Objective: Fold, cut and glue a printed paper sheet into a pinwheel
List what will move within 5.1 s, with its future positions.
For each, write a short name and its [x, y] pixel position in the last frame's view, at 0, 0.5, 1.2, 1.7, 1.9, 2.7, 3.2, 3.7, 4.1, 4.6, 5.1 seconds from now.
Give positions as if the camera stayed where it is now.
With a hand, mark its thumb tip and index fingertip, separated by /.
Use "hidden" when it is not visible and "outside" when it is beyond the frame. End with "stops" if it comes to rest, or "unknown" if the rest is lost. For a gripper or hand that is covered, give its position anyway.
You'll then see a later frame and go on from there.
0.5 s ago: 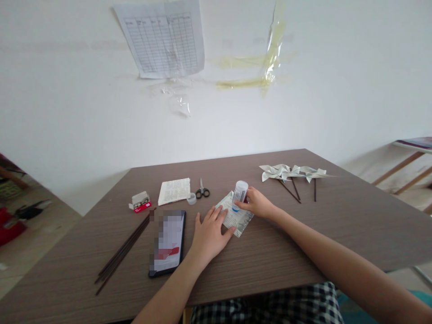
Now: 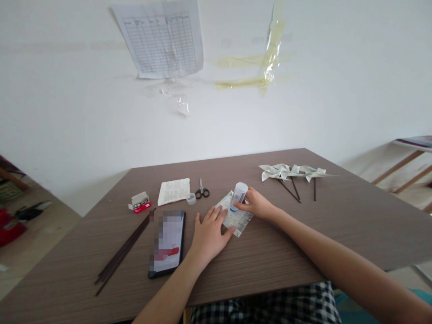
white glue bottle with blue top: [238, 196] [242, 191] [249, 189] [247, 179] [248, 180] [233, 175] [212, 173] [207, 173] stops
right hand: [232, 205]/[240, 205] [232, 200]/[240, 201] [238, 193]/[236, 182] [253, 189]/[239, 175] [247, 184]/[239, 180] [230, 180]/[232, 172] [212, 178]/[210, 169] [209, 179]/[208, 170] [225, 193]/[221, 191] [233, 228]/[233, 222] [234, 226]/[232, 219]

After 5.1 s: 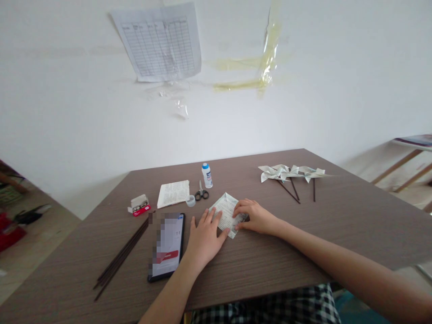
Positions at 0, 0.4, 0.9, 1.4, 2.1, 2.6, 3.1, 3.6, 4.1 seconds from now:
right hand: [233, 228]/[231, 221] [234, 224]/[230, 217] [235, 218]/[234, 223] [235, 213]/[231, 210] [236, 214]/[231, 216] [236, 215]/[231, 216] [234, 219]/[228, 217] stops

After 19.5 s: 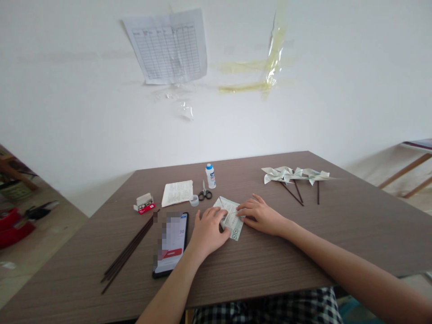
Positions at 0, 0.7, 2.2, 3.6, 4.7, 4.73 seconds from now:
white glue bottle with blue top: [211, 176] [211, 176] [211, 176] [242, 195] [235, 202] [235, 202]
right hand: [242, 220]/[235, 220] [243, 221]/[235, 220] [212, 182]/[212, 172] [248, 203]/[238, 192] [226, 202]/[242, 211] [226, 202]/[242, 211]

